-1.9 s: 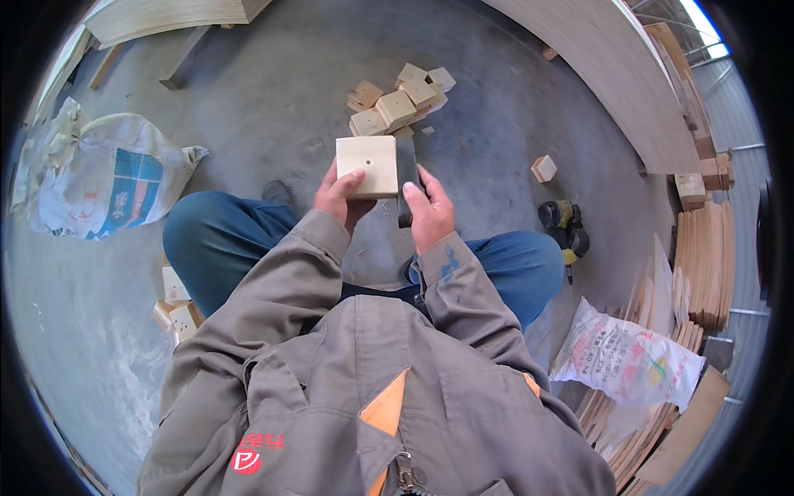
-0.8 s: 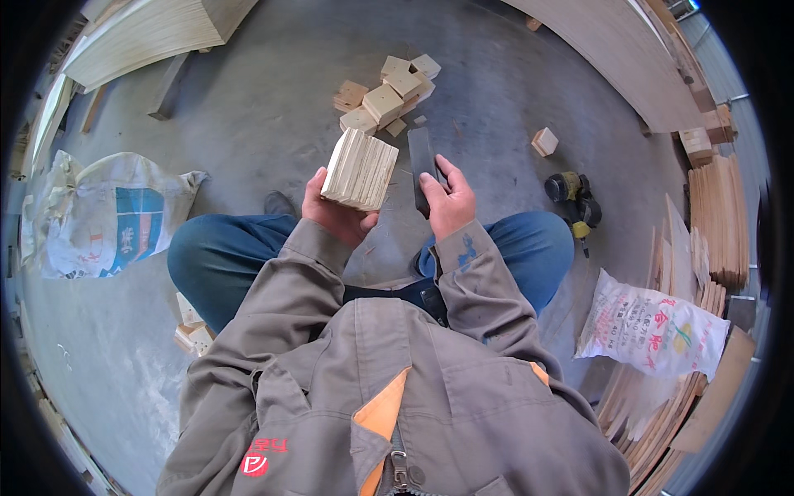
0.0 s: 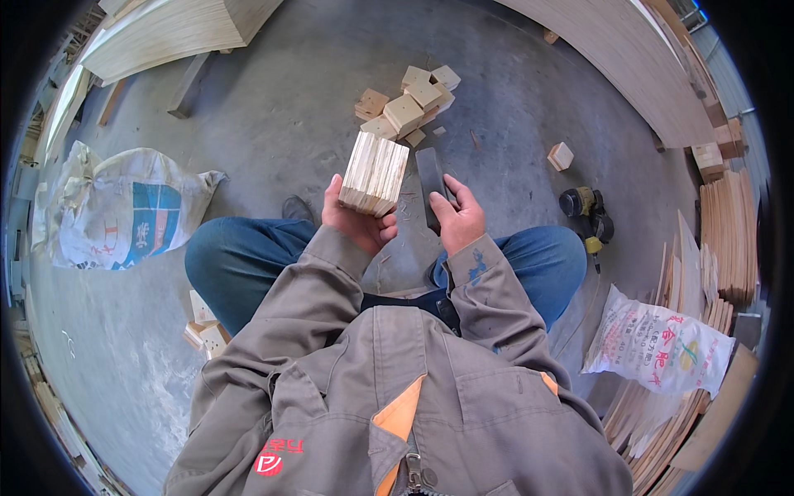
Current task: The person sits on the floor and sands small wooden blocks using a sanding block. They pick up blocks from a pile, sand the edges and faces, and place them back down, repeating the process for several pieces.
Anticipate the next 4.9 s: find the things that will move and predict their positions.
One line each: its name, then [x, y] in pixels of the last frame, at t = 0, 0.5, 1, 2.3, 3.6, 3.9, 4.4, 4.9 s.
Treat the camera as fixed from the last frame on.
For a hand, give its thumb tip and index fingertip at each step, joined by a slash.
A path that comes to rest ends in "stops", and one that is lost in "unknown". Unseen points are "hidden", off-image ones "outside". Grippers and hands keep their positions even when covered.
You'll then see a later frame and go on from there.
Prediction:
plywood block with center hole: [373, 174] [374, 172] [376, 173] [395, 180] [403, 176] [404, 175] [401, 174] [398, 175]
left hand: [334, 175]/[387, 179] [335, 176]/[382, 183] [353, 180]/[377, 181] [359, 176]/[381, 182] [368, 183]/[374, 170] [379, 193]/[373, 170] [375, 190]/[380, 177] [354, 176]/[385, 178]
right hand: [433, 196]/[443, 179] [433, 198]/[442, 182] [434, 196]/[441, 181] [442, 194]/[437, 180] stops

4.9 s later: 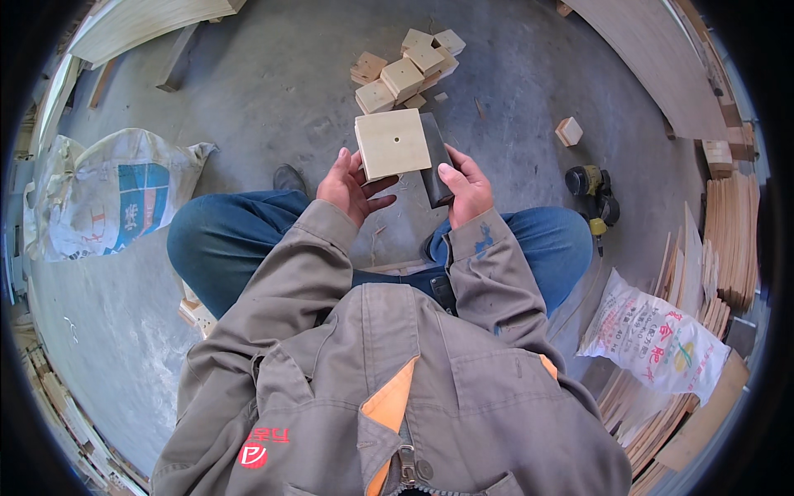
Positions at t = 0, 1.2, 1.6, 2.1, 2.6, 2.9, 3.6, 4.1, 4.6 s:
plywood block with center hole: [392, 145] [395, 155] [390, 158] [391, 161] [395, 170] [390, 171] [386, 161] [386, 161] [392, 164]
dark gray sanding block: [435, 161] [439, 177] [436, 182] [438, 186] [439, 190] [436, 190] [435, 185] stops
left hand: [344, 147]/[379, 149] [357, 156]/[381, 164] [355, 156]/[377, 160] [353, 153]/[378, 157] [355, 145]/[378, 159] [359, 151]/[374, 161] [380, 159]/[356, 146] [381, 159]/[355, 146] [349, 150]/[362, 151]
right hand: [443, 167]/[439, 147] [449, 158]/[440, 155] [444, 153]/[432, 162] [445, 157]/[433, 163] [447, 169]/[435, 165] [441, 172]/[432, 166] [452, 170]/[439, 165] stops

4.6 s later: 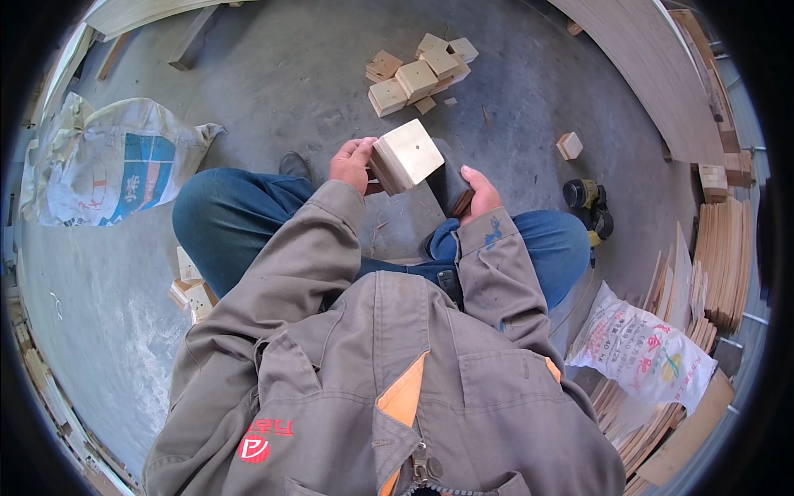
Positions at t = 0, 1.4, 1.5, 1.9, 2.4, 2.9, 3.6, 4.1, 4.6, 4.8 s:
plywood block with center hole: [406, 156] [415, 164] [413, 164] [413, 163] [400, 156] [401, 155] [398, 153] [367, 135] [379, 140] [370, 146]
dark gray sanding block: [448, 181] [459, 157] [458, 156] [458, 153] [459, 153] [457, 149] [444, 135] [428, 164] [430, 119] [425, 126]
left hand: [366, 138]/[378, 141] [404, 176]/[395, 143] [404, 175]/[392, 143] [406, 178]/[404, 144] [382, 156]/[398, 143] [385, 151]/[396, 145] [381, 153]/[396, 145] [336, 135]/[366, 123] [353, 137]/[383, 123] [350, 138]/[380, 123]
right hand: [465, 169]/[454, 165] [470, 163]/[467, 147] [470, 164]/[466, 147] [471, 164]/[467, 144] [475, 161]/[470, 145] [459, 159]/[468, 139] [443, 147]/[456, 123] [425, 189]/[442, 150] [426, 133]/[443, 101] [414, 151]/[431, 114]

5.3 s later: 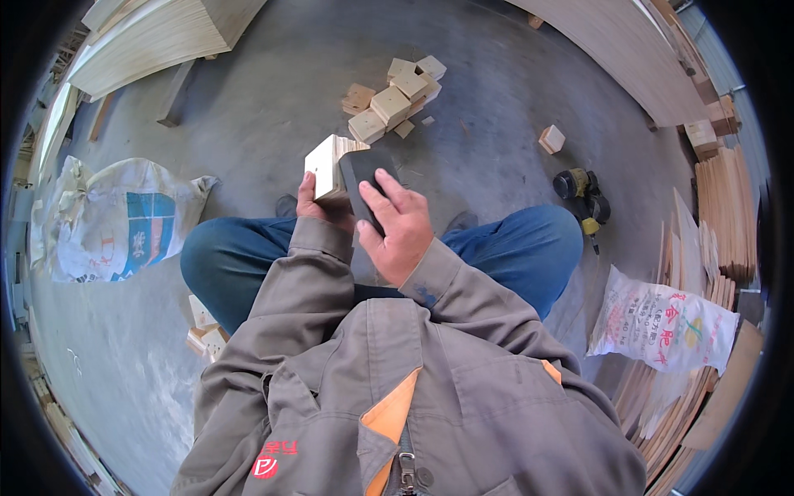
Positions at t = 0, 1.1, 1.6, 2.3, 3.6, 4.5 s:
plywood block with center hole: [331, 167] [334, 167] [344, 166] [341, 166] [361, 170] [346, 165]
dark gray sanding block: [368, 187] [373, 178] [385, 177] [378, 164] [409, 163] [394, 195]
left hand: [310, 170]/[334, 158] [315, 171]/[338, 159] [316, 167]/[343, 153] [322, 167]/[349, 157] [331, 169]/[357, 169] [316, 167]/[331, 162]
right hand: [367, 225]/[365, 187] [371, 212]/[371, 175] [390, 206]/[393, 169] [382, 196]/[382, 159] [421, 160]/[417, 146] [406, 190]/[400, 175]

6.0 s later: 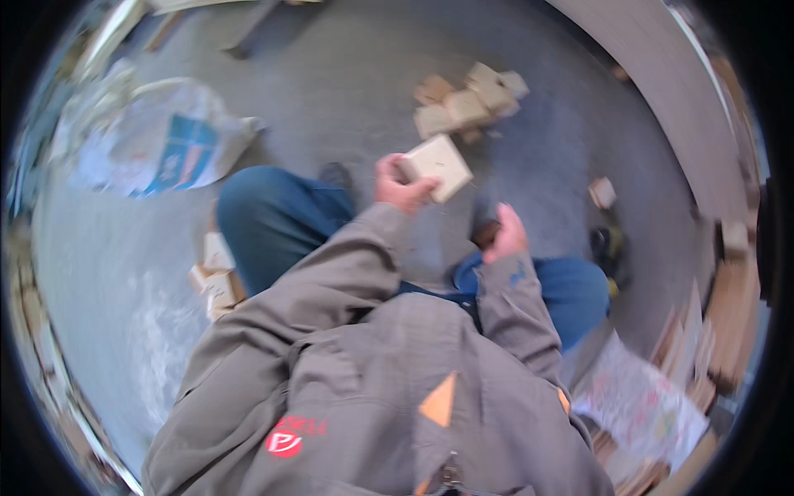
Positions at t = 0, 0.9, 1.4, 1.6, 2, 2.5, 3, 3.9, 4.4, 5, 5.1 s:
plywood block with center hole: [435, 169] [191, 243] [277, 249] [295, 237] [303, 226] [288, 230] [258, 209] hidden hidden hidden hidden
dark gray sanding block: [485, 216] [492, 213] [484, 215] [488, 223] [487, 234] [475, 227] [498, 205] [588, 204] [590, 214] [586, 211] [581, 208]
plywood block with center hole: [466, 109] [466, 109] [466, 109] [466, 109] [466, 109] [466, 109] [466, 109] [466, 109] [469, 111] [456, 133] [463, 144]
left hand: [436, 180]/[402, 153] [183, 252]/[185, 250] [270, 257]/[271, 255] [291, 244]/[290, 245] [304, 228]/[292, 233] [296, 240]/[282, 240] [265, 223]/[266, 222] [426, 104]/[422, 55] [461, 124]/[454, 83] [447, 135]/[438, 133] [451, 142]/[444, 140]
right hand: [502, 208]/[499, 204] [507, 205]/[497, 206] [497, 208]/[491, 206] [501, 215]/[496, 212] [499, 225]/[498, 222] [486, 216]/[488, 212] [513, 201]/[512, 193] [598, 228]/[591, 196] [611, 227]/[584, 214] [601, 229]/[584, 205] [590, 228]/[584, 199]

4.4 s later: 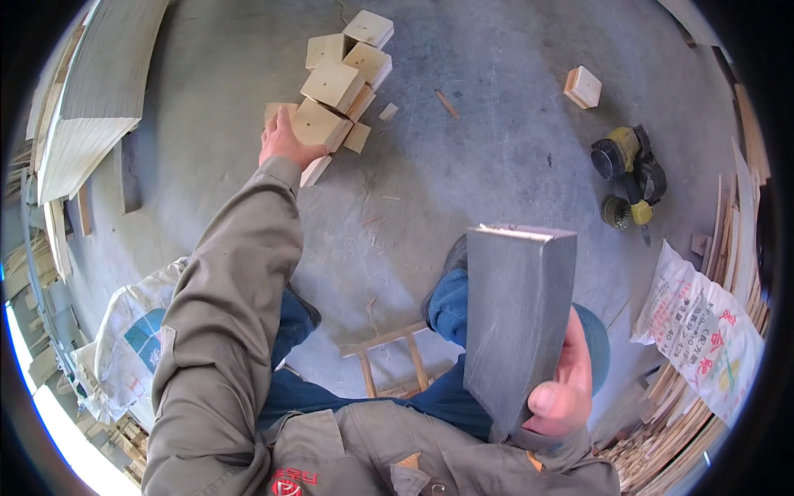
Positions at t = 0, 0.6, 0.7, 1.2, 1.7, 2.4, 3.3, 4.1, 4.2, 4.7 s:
dark gray sanding block: [517, 322] [499, 335] [488, 331] [362, 345] [363, 343] [351, 353] [337, 367] [346, 337] [345, 362] [340, 328]
plywood block with center hole: [319, 126] [313, 184] [312, 218] [327, 357] [338, 330] [315, 319] [297, 317] [331, 331] [308, 316] [315, 320]
left hand: [322, 150]/[281, 106] [300, 200]/[301, 190] [292, 238]/[298, 216] [307, 381]/[318, 338] [323, 358]/[329, 313] [303, 339]/[295, 292] [282, 338]/[279, 290] [310, 351]/[305, 299] [288, 333]/[290, 289] [292, 334]/[316, 300]
right hand: [543, 397]/[523, 285] [518, 398]/[513, 283] [502, 386]/[504, 281] [372, 372]/[369, 313] [366, 363]/[367, 313] [349, 372]/[351, 320] [334, 385]/[335, 333] [340, 358]/[345, 301] [345, 381]/[349, 333] [341, 353]/[353, 301]

